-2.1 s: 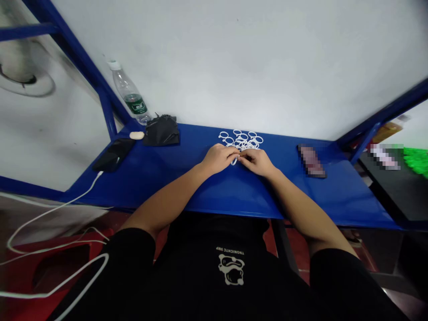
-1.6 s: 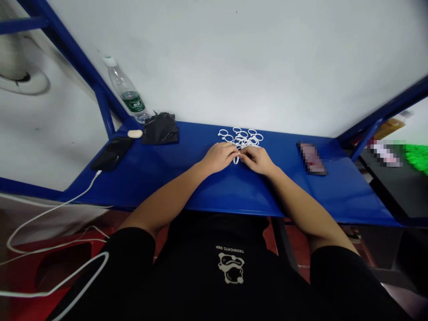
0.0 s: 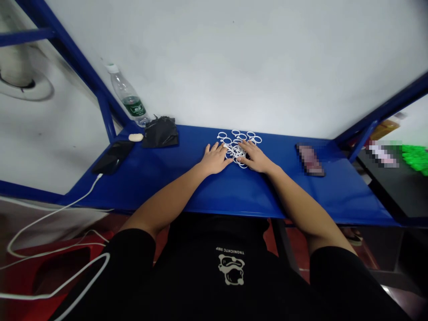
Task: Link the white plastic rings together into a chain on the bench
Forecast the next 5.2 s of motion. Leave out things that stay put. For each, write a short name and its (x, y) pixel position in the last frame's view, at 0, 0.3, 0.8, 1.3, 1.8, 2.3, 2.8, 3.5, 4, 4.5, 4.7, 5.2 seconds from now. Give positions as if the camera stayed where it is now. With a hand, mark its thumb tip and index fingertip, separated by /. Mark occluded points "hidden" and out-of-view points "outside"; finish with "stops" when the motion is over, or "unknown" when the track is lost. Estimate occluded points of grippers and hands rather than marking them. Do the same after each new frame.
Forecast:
left hand: (232, 160)/(229, 150) (228, 154)/(226, 147) (224, 153)/(226, 143) (226, 148)/(233, 143) (234, 151)/(238, 151) (228, 153)/(233, 155) (232, 160)/(241, 162) (233, 165)/(242, 167) (233, 164)/(242, 163) (230, 158)/(237, 160) (232, 158)/(238, 160) (228, 157)/(234, 159)
right hand: (236, 159)/(236, 143) (240, 153)/(235, 147) (245, 148)/(242, 146) (245, 148)/(241, 149) (241, 152)/(241, 155) (236, 161)/(236, 158) (253, 143)/(249, 140) (258, 147)/(258, 141) (261, 144)/(258, 142) (255, 147)/(247, 150) (252, 150)/(243, 151) (246, 154)/(238, 155)

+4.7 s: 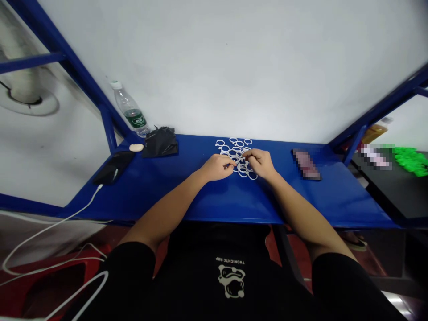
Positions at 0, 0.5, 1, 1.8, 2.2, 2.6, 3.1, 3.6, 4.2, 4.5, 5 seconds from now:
white plastic ring: hidden hidden hidden hidden hidden hidden hidden hidden (224, 162) (212, 170) (212, 170)
white plastic ring: hidden hidden (234, 164) (198, 165) (198, 165) (198, 165) hidden hidden (200, 165) (197, 163) (191, 159)
left hand: (230, 165)/(236, 167) (226, 164)/(232, 165) (230, 162)/(236, 156) (216, 157)/(215, 154) (226, 167)/(227, 169) (227, 160)/(231, 160) (222, 160)/(228, 160) (212, 150)/(220, 149) (208, 149)/(208, 153) (218, 160)/(223, 157) (226, 161)/(220, 163)
right hand: (249, 157)/(240, 157) (244, 161)/(236, 161) (239, 164)/(234, 162) (235, 169)/(228, 164) (240, 163)/(230, 163) (240, 161)/(233, 159) (241, 162)/(234, 161) (243, 162)/(235, 161) (231, 172)/(220, 163) (236, 165)/(228, 160) (238, 169)/(231, 165)

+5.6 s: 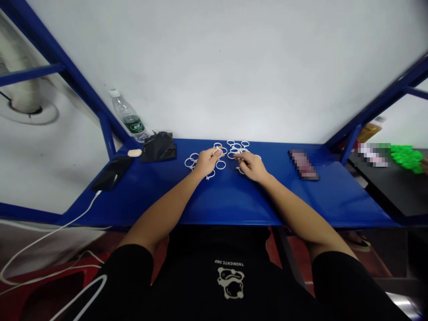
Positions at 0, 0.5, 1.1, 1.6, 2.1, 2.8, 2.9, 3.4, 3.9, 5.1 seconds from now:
white plastic ring: (243, 169) (243, 169) (217, 180) stops
white plastic ring: (221, 165) (221, 165) (220, 165) (232, 168) (232, 166) (228, 166) (226, 166) (222, 171) stops
white plastic ring: (217, 152) (208, 150) (210, 149) (214, 153) (216, 154) (214, 153) (214, 152) (212, 151) (215, 155) hidden
white plastic ring: hidden hidden hidden hidden (232, 155) (232, 155) (232, 155) (232, 155) (230, 161) (228, 165)
left hand: (222, 150)/(223, 152) (209, 141)/(213, 141) (214, 144)/(212, 143) (218, 147)/(214, 145) (216, 148)/(214, 147) (217, 152)/(213, 149) (216, 151)/(213, 148) (214, 151)/(213, 147) (210, 152)/(216, 150) (227, 168)/(230, 163)
right hand: (240, 160)/(232, 157) (242, 163)/(236, 166) (230, 173)/(217, 168) (230, 173)/(229, 172) (233, 172)/(226, 172) (233, 172)/(228, 176) (232, 172)/(224, 169) (232, 167)/(226, 158) (235, 165)/(228, 157) (234, 165)/(233, 165)

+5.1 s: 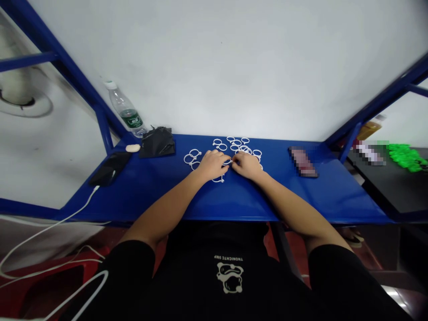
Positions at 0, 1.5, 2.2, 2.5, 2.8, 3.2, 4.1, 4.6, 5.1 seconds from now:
white plastic ring: (217, 142) (216, 147) (212, 145) (210, 145) (208, 147) (205, 151) stops
white plastic ring: hidden hidden hidden (229, 146) (228, 149) (219, 156) (221, 151) (220, 153) (225, 157)
left hand: (227, 165)/(230, 160) (215, 147)/(220, 143) (211, 149)/(220, 149) (210, 151)/(216, 149) (207, 154)/(210, 154) (217, 158)/(215, 159) (223, 150)/(222, 154) (218, 154)/(225, 151) (223, 153)/(223, 152)
right hand: (233, 162)/(233, 162) (232, 153)/(226, 154) (235, 154)/(226, 156) (234, 155)/(227, 156) (232, 157)/(224, 150) (231, 157)/(226, 154) (248, 164)/(245, 162) (249, 154)/(243, 149) (245, 149)/(244, 146)

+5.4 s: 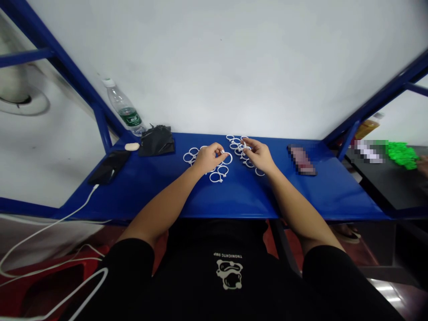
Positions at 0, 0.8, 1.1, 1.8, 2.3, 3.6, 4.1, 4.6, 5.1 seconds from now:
white plastic ring: (227, 158) (224, 153) (221, 151) hidden hidden hidden hidden hidden hidden
white plastic ring: hidden hidden hidden hidden hidden (229, 162) (223, 154) (217, 145) (217, 145)
left hand: (226, 154)/(222, 152) (225, 152)/(221, 154) (223, 151)/(223, 151) (219, 150)/(219, 151) (229, 167)/(230, 164) (228, 159)/(232, 156) (225, 153)/(226, 149) (217, 144)/(220, 143) (214, 146)/(220, 145)
right hand: (243, 148)/(240, 139) (247, 147)/(239, 144) (250, 149)/(241, 151) (238, 159)/(229, 159) (245, 160)/(242, 155) (241, 154)/(240, 152) (239, 159)/(236, 154) (245, 148)/(241, 147) (248, 149)/(240, 146)

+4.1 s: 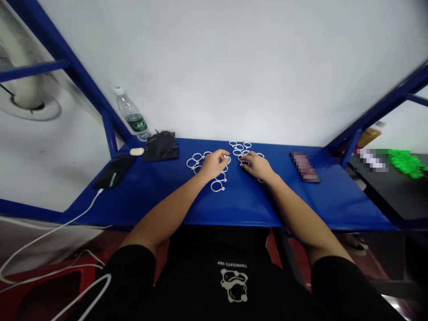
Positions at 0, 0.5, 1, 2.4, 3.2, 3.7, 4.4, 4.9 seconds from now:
white plastic ring: (226, 160) (220, 151) (220, 151) hidden hidden hidden hidden hidden
white plastic ring: hidden hidden hidden (238, 161) (236, 157) (221, 152) (219, 155) (221, 151)
left hand: (228, 159)/(229, 155) (221, 150)/(223, 149) (217, 152)/(223, 151) (230, 173)/(235, 171) (228, 159)/(230, 159) (224, 156)/(225, 147) (224, 153)/(226, 150) (222, 158)/(229, 156)
right hand: (242, 165)/(239, 160) (248, 154)/(244, 153) (251, 156)/(242, 152) (244, 162)/(239, 159) (238, 158)/(235, 156) (241, 162)/(233, 159) (240, 162)/(233, 160) (243, 164)/(237, 165)

